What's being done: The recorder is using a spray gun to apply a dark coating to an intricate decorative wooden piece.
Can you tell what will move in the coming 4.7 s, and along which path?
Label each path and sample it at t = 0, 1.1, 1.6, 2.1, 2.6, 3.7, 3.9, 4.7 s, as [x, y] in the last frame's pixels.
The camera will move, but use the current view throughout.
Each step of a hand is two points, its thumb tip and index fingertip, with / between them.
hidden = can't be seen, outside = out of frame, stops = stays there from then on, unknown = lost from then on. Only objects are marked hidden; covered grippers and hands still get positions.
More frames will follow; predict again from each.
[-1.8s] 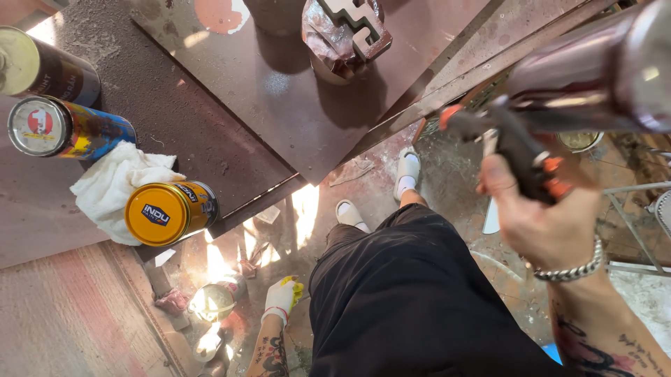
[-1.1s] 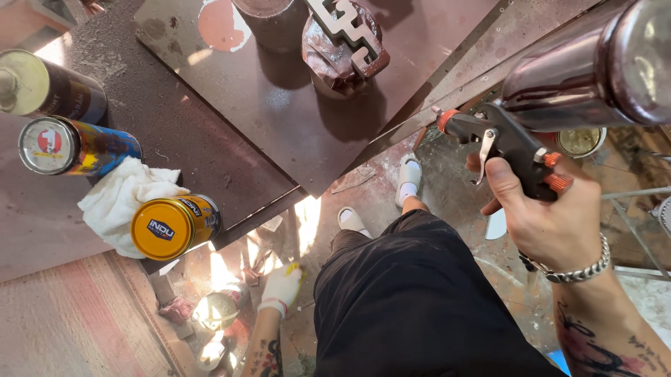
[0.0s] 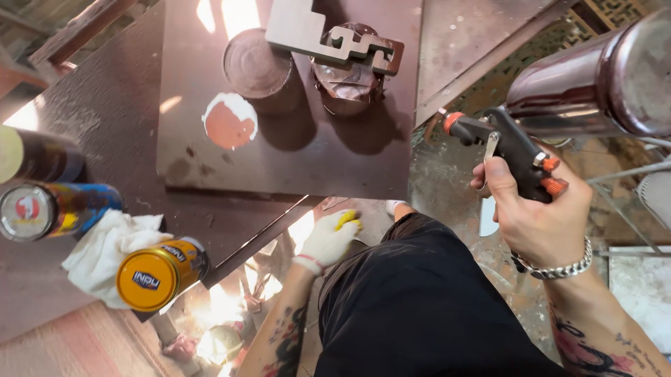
black spray gun with metal paint cup: [524, 136] [562, 29] outside outside outside outside outside outside
paint-covered rectangular board: [288, 94] [331, 9] outside outside outside outside outside outside
carved L-shaped wooden bracket: [304, 31] outside outside outside outside outside outside outside
left hand: [356, 225]/[362, 223] [330, 222]/[325, 197] [361, 219]/[361, 194] [366, 216]/[374, 192] [370, 219]/[376, 194] [428, 206]/[423, 182] [437, 198]/[431, 173] [467, 158]/[457, 131]
right hand: [493, 166]/[498, 157] [524, 57]/[532, 55] [531, 20]/[543, 14] outside outside outside/[548, 1] [546, 28]/[545, 16] [529, 10]/[529, 1]

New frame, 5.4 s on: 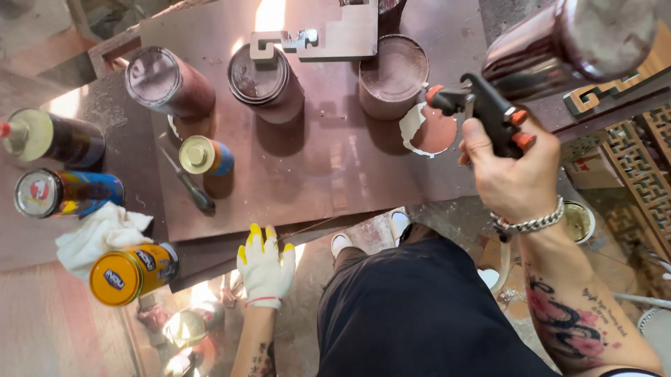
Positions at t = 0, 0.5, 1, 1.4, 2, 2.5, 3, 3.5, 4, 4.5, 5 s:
black spray gun with metal paint cup: [498, 96] [501, 102] [467, 105] [407, 114] [397, 123] [426, 111] [402, 108] [424, 90] [395, 108] [406, 97] [451, 111]
paint-covered rectangular board: [315, 120] [301, 124] [303, 127] [304, 132] [311, 136] [315, 133] [314, 133] [292, 150] [302, 161] [316, 154] [329, 144]
carved L-shaped wooden bracket: [351, 34] [351, 27] [340, 29] [328, 25] [327, 23] [335, 25] [327, 18] [290, 43] [289, 47] [289, 42] [300, 39]
left hand: [290, 249]/[269, 227] [296, 257]/[287, 228] [310, 255]/[304, 225] [331, 260]/[328, 234] [346, 260]/[343, 236] [354, 257]/[351, 235] [369, 256]/[364, 238] [388, 271]/[395, 245] [217, 275]/[214, 247] [217, 263]/[216, 245] [245, 269]/[230, 251]
right hand: [469, 128]/[478, 124] [468, 125]/[478, 126] [436, 119]/[436, 139] [378, 137]/[389, 133] [367, 144]/[382, 148] [391, 133]/[402, 131] [372, 137]/[393, 139] [400, 119]/[408, 117] [379, 140]/[387, 142] [388, 131]/[395, 125] [430, 144]/[434, 143]

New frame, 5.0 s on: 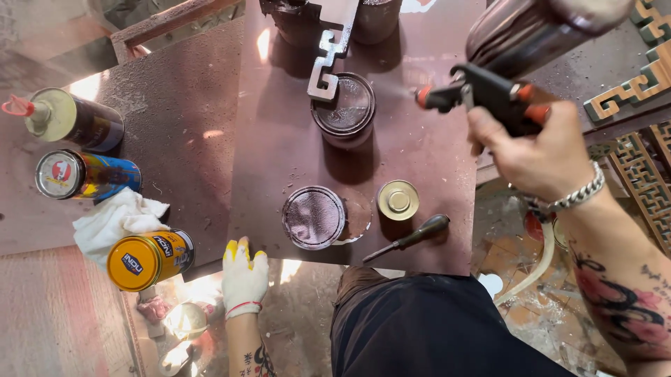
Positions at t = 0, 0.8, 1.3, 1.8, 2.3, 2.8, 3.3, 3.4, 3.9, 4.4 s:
black spray gun with metal paint cup: [495, 84] [481, 116] [496, 124] [499, 124] [491, 116] [549, 127] [508, 119] [500, 117] [457, 119] [441, 104]
paint-covered rectangular board: [356, 126] [370, 114] [382, 111] [390, 101] [386, 100] [391, 89] [367, 85] [367, 85] [373, 89] [380, 92]
carved L-shaped wooden bracket: [338, 13] [340, 11] [325, 10] [325, 8] [320, 6] [310, 9] [306, 49] stops
left hand: [261, 256]/[245, 239] [301, 272]/[290, 252] [339, 258]/[335, 240] [346, 255]/[341, 236] [356, 256]/[351, 247] [406, 254]/[397, 255] [354, 220]/[356, 198] [320, 213]/[314, 193] [256, 207]/[235, 187] [258, 210]/[240, 181]
right hand: [471, 119]/[474, 119] [458, 152]/[462, 142] [473, 154]/[476, 155] [466, 156]/[469, 147] [461, 150]/[467, 146] [514, 156]/[519, 135] [479, 146]/[481, 135] [469, 145]/[478, 135] [431, 152]/[431, 146] [416, 126]/[423, 150]

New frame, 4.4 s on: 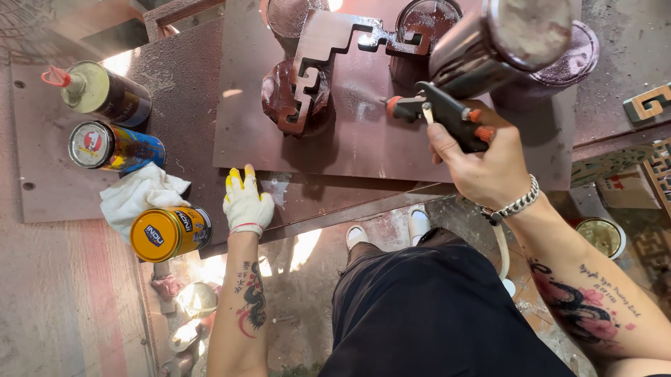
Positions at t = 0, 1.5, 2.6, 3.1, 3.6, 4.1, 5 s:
black spray gun with metal paint cup: [453, 99] [451, 5] [411, 22] [455, 98] [441, 139] [486, 102] [476, 163]
paint-covered rectangular board: [393, 84] [375, 79] [398, 81] stops
left hand: [264, 196]/[248, 166] [266, 198]/[253, 173] outside [346, 325]/[348, 317] [345, 332]/[347, 323] [333, 324]/[338, 317] [313, 262]/[317, 257]
right hand: [425, 120]/[431, 146] [445, 20]/[461, 53] [411, 55]/[418, 57] [447, 141]/[449, 137] [434, 180]/[428, 152] [461, 138]/[465, 130] [454, 204]/[447, 188]

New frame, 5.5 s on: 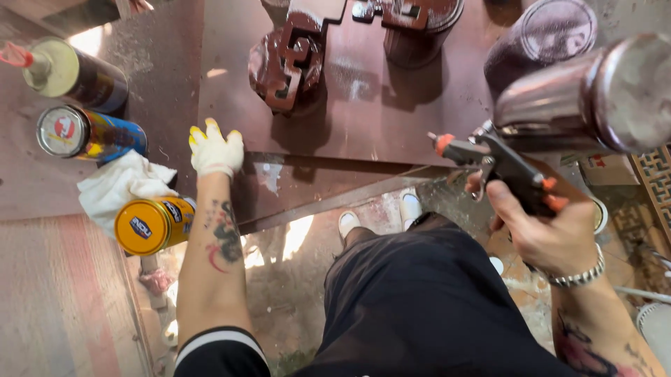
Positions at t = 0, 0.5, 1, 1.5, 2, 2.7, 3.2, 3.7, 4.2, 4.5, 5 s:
black spray gun with metal paint cup: [519, 157] [524, 150] [529, 151] [574, 179] [646, 219] [663, 227] [653, 213] [653, 205] [651, 201] [611, 180] [582, 148]
paint-covered rectangular board: [377, 73] [361, 83] [355, 92] [376, 97] [376, 97] [376, 97] [376, 97] [376, 97] [376, 97] [376, 97] [362, 97]
carved L-shaped wooden bracket: [312, 16] [321, 29] [347, 59] [366, 66] [383, 71] [396, 53] [387, 29] [373, 53] [378, 66] [378, 66] [350, 69]
left hand: [232, 136]/[209, 121] [255, 182]/[247, 171] [322, 233]/[326, 219] [348, 192]/[349, 169] [371, 46]/[370, 52] [379, 26]/[380, 26] [367, 33]/[376, 35] [366, 59]/[372, 54] [365, 86]/[373, 40] [261, 137]/[251, 133] [300, 200]/[280, 181]
right hand: [489, 190]/[485, 182] [496, 170]/[492, 165] [499, 173]/[492, 166] [546, 195]/[539, 189] [613, 233]/[609, 223] [632, 239]/[623, 233] [622, 225]/[613, 218] [620, 223]/[607, 222] [611, 217]/[608, 208] [570, 204]/[570, 183] [548, 170]/[545, 160]

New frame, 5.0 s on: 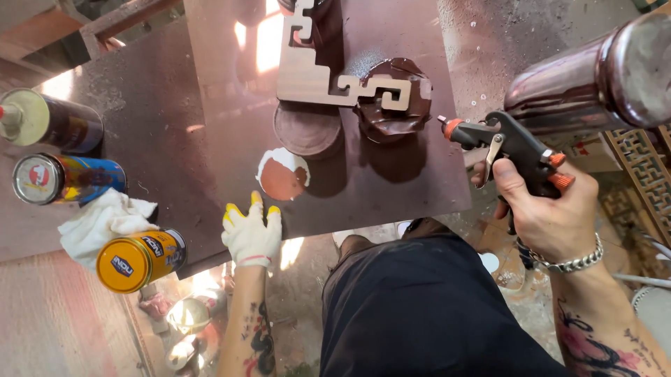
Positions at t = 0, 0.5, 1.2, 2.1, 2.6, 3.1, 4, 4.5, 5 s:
black spray gun with metal paint cup: [526, 141] [530, 138] [525, 73] [504, 82] [597, 155] [597, 87] hidden hidden hidden
paint-covered rectangular board: [325, 105] [302, 95] [302, 95] [277, 82] [290, 102] [279, 88] [271, 99] [277, 100] [277, 100]
carved L-shaped wooden bracket: [304, 80] [317, 77] [319, 70] [314, 57] [336, 67] [328, 46] [338, 36] stops
left hand: [275, 212]/[254, 195] [287, 103]/[308, 72] [295, 99]/[310, 77] [295, 84]/[310, 62] [309, 91]/[320, 71] [308, 79]/[318, 52] [334, 72]/[338, 47] [338, 78]/[341, 48] [338, 76]/[340, 50]
right hand: [496, 166]/[493, 155] [492, 155]/[493, 153] [487, 95]/[492, 101] [474, 97]/[471, 103] [568, 122]/[558, 128] [565, 91]/[560, 93] unknown

